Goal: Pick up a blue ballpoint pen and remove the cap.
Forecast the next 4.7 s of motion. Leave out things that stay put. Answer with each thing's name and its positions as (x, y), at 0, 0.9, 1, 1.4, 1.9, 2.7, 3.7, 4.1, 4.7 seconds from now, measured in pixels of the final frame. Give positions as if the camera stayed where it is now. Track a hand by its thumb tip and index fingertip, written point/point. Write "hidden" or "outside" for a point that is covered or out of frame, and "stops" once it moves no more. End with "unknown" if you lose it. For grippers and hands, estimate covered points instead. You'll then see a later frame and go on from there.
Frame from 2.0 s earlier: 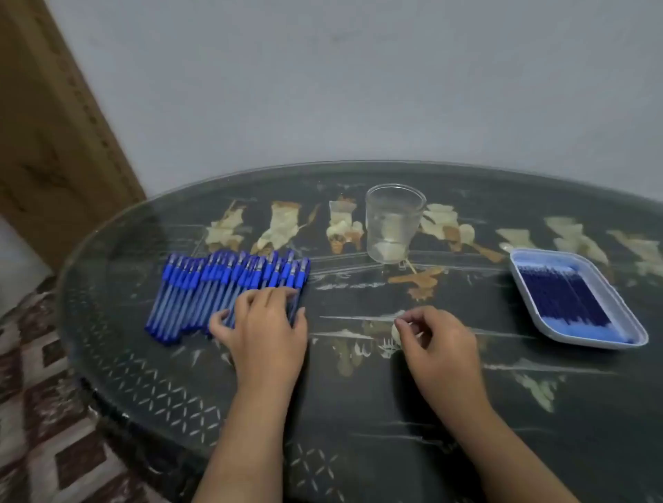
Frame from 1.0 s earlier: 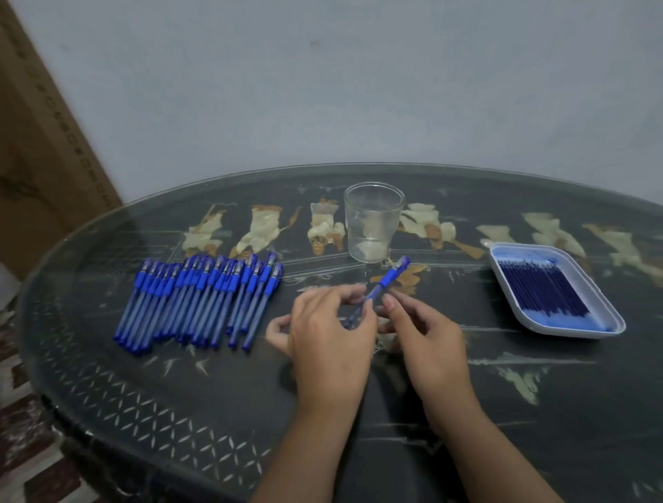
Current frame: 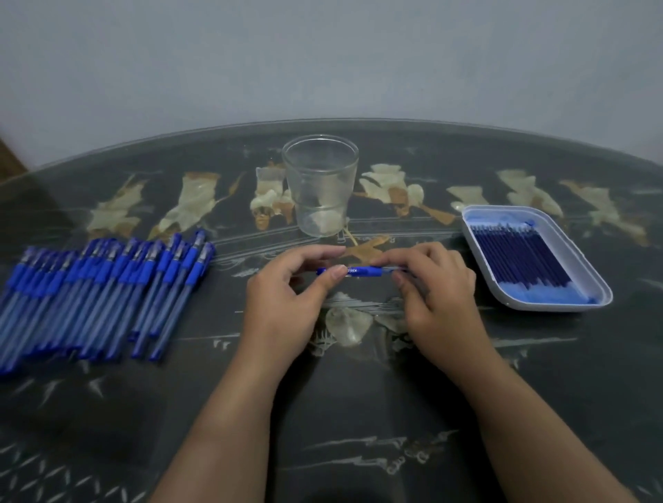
blue ballpoint pen: (387, 271) (397, 277) (396, 276) (402, 267) stops
pen cap with blue clip: (334, 272) (345, 284) (344, 283) (326, 272) (324, 293) (350, 298) stops
small metal pen tip cone: hidden hidden hidden (354, 265) (349, 263) (347, 273) (342, 268) (343, 268) (318, 261)
left hand: (344, 273)/(347, 255) (348, 276)/(348, 271) (348, 277)/(348, 274) (328, 263)/(331, 263) (332, 283)/(326, 278) (351, 274)/(355, 275) (351, 275)/(346, 265) (353, 270)/(346, 265) (322, 258)/(324, 254)
right hand: (399, 278)/(370, 261) (376, 277)/(367, 265) (374, 278)/(365, 267) (386, 270)/(378, 256) (381, 270)/(373, 255) stops

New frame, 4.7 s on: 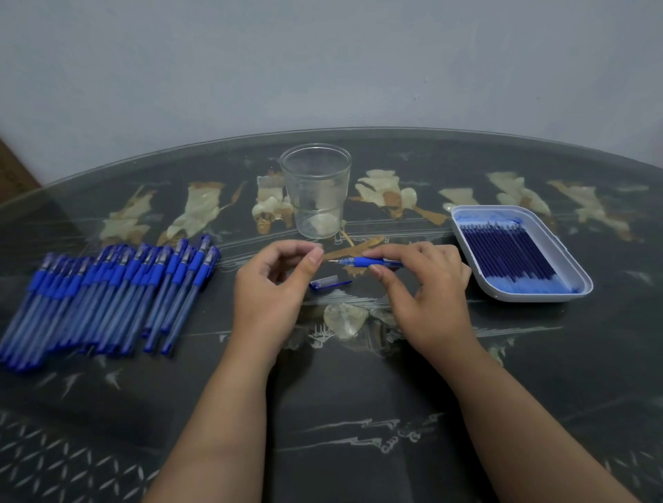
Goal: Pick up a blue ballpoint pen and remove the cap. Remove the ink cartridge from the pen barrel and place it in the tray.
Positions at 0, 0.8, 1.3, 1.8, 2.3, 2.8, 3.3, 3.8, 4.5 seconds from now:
blue ballpoint pen: (387, 262) (387, 260) (383, 266) (376, 271) (380, 271) (364, 269) stops
small metal pen tip cone: (315, 258) (302, 286) hidden hidden hidden hidden hidden hidden hidden
thin blue ink cartridge: (336, 261) (339, 256) (370, 203) (397, 208) (428, 213) (472, 160) (413, 264) (414, 244) (415, 244)
left hand: (319, 256)/(320, 252) (307, 290)/(309, 272) (357, 278)/(346, 258) (379, 300)/(368, 281) (379, 302)/(369, 285) (365, 292)/(359, 277) stops
right hand: (372, 267)/(364, 254) (376, 263)/(367, 249) (371, 252)/(375, 233) (406, 225)/(406, 218) (418, 224)/(433, 219) (495, 132)/(509, 104) (404, 243)/(404, 225) (423, 243)/(417, 221) (427, 244)/(419, 227)

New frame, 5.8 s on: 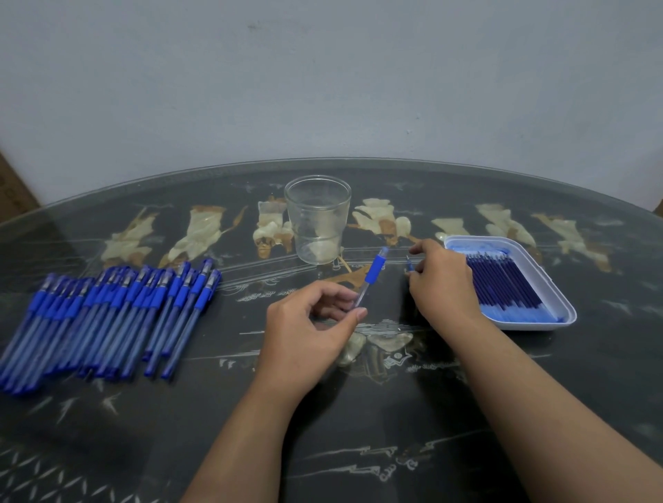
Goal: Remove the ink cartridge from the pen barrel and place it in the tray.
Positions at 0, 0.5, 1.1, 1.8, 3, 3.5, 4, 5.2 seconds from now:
blue ballpoint pen: (362, 295) (362, 294) (373, 285) (372, 295) (381, 299) (380, 300) (380, 299) (377, 295)
thin blue ink cartridge: (410, 272) (421, 294) stops
thin blue ink cartridge: hidden hidden hidden (456, 239) (467, 221) (468, 220) (469, 211) (437, 217)
left hand: (366, 318)/(358, 304) (366, 317)/(359, 301) (375, 304)/(371, 291) (374, 315)/(369, 301) (373, 318)/(378, 305) (372, 319)/(377, 305) (370, 320)/(377, 305) (368, 315)/(375, 299)
right hand: (420, 272)/(413, 253) (427, 259)/(427, 244) (485, 293)/(464, 295) (461, 251)/(452, 247) (456, 228)/(459, 212) (458, 227)/(463, 212) (460, 223)/(465, 209) (428, 233)/(436, 219)

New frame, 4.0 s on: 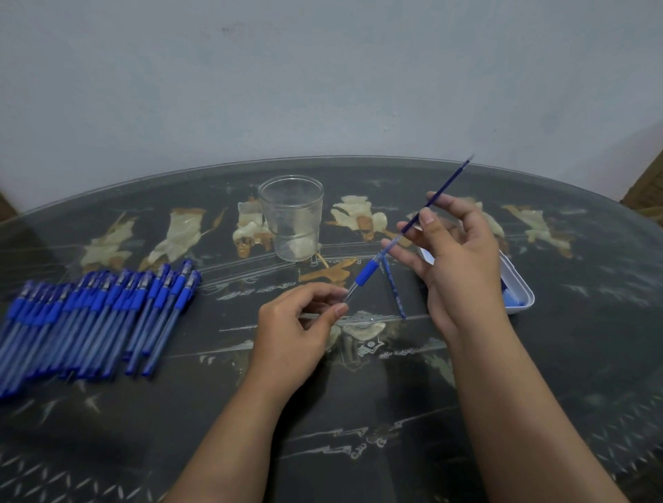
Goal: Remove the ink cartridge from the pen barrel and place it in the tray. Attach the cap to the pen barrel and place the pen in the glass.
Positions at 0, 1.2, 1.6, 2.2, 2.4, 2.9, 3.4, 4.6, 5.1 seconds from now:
blue ballpoint pen: (350, 291) (347, 287) (281, 271) (252, 283) (270, 286) (277, 289) (278, 292) (279, 293) (265, 281)
small metal pen tip cone: hidden hidden hidden (285, 296) (321, 232) (308, 245) (306, 250) (303, 253) (280, 234)
thin blue ink cartridge: (428, 205) (398, 212) (286, 218) (259, 234) (293, 245) (304, 253) hidden hidden hidden
left hand: (342, 311)/(347, 297) (340, 307)/(345, 291) (278, 286)/(279, 272) (247, 296)/(251, 282) (261, 301)/(270, 287) (267, 304)/(277, 289) (271, 304)/(280, 289) (272, 305)/(282, 293) (259, 298)/(265, 284)
right hand: (420, 216)/(424, 203) (391, 227)/(397, 214) (334, 262)/(327, 252) (284, 301)/(286, 296) (326, 234)/(324, 231) (315, 250)/(309, 246) (300, 257)/(296, 246) (293, 250)/(309, 249) (295, 284)/(293, 261)

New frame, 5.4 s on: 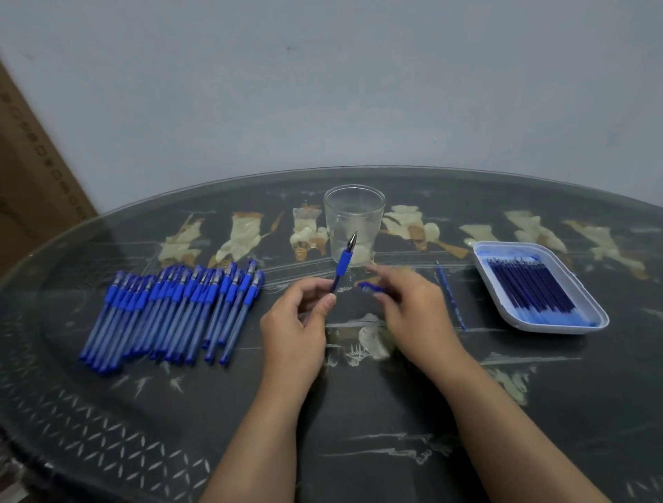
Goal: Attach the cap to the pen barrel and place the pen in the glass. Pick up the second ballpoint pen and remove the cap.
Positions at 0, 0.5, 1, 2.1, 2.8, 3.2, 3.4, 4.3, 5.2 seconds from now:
blue ballpoint pen: (335, 285) (353, 291) (353, 292) (411, 166) (368, 221) (354, 217) stops
blue ballpoint pen: (241, 317) (241, 317) (241, 317) (241, 317) (241, 317) (241, 317) (241, 317) (243, 317) (341, 292)
pen cap with blue clip: (373, 288) (406, 225) (381, 242) (461, 133) (383, 184) (361, 180) stops
pen cap with blue clip: (258, 280) (258, 280) (258, 280) (258, 280) (258, 280) (258, 280) (258, 280) (252, 281) (296, 275)
small metal pen tip cone: (352, 242) (377, 248) hidden hidden hidden hidden hidden hidden hidden
left hand: (332, 303)/(338, 289) (347, 312)/(358, 276) (346, 311)/(359, 276) (333, 309)/(323, 275) (333, 310)/(325, 281) (334, 310)/(325, 280) (333, 310)/(324, 282) (203, 319)/(197, 291) (259, 306)/(252, 264)
right hand: (379, 296)/(364, 268) (396, 240)/(408, 213) (375, 255)/(382, 231) (450, 144)/(474, 120) (377, 189)/(390, 171) (378, 191)/(395, 178) (387, 197)/(398, 186) (243, 300)/(258, 295) (342, 295)/(314, 279)

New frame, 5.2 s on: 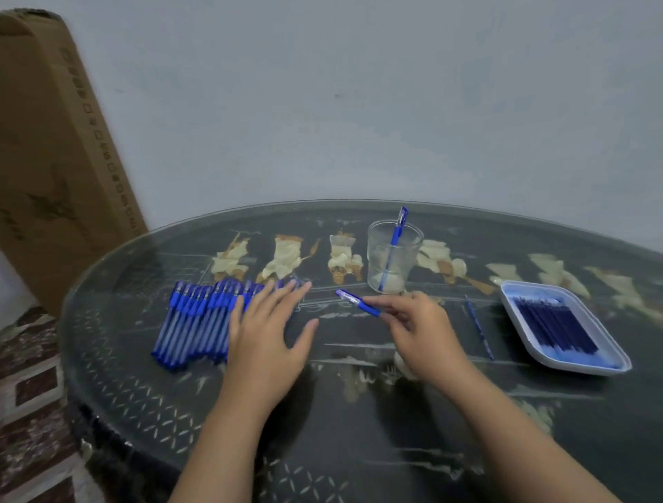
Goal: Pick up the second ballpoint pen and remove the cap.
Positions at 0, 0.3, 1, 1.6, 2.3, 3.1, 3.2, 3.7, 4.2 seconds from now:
blue ballpoint pen: (385, 315) (451, 340) (457, 352) (467, 345) (458, 345) stops
pen cap with blue clip: (347, 297) (418, 330) (433, 342) (406, 332) (422, 337) stops
small metal pen tip cone: hidden hidden hidden (423, 336) (412, 337) (415, 335) (410, 335) (409, 337) (383, 344)
left hand: (318, 321)/(310, 283) (399, 350)/(408, 325) (414, 342)/(411, 348) (386, 337)/(386, 332) (416, 341)/(414, 337) (425, 333)/(420, 320) (430, 340)/(419, 318) (404, 335)/(410, 331) (387, 344)/(383, 343)
right hand: (384, 318)/(361, 301) (447, 345)/(419, 328) (437, 354)/(432, 349) (447, 349)/(446, 346) (435, 348)/(430, 339) (433, 346)/(430, 338) (433, 346)/(430, 337) (434, 347)/(431, 339) (439, 348)/(436, 340)

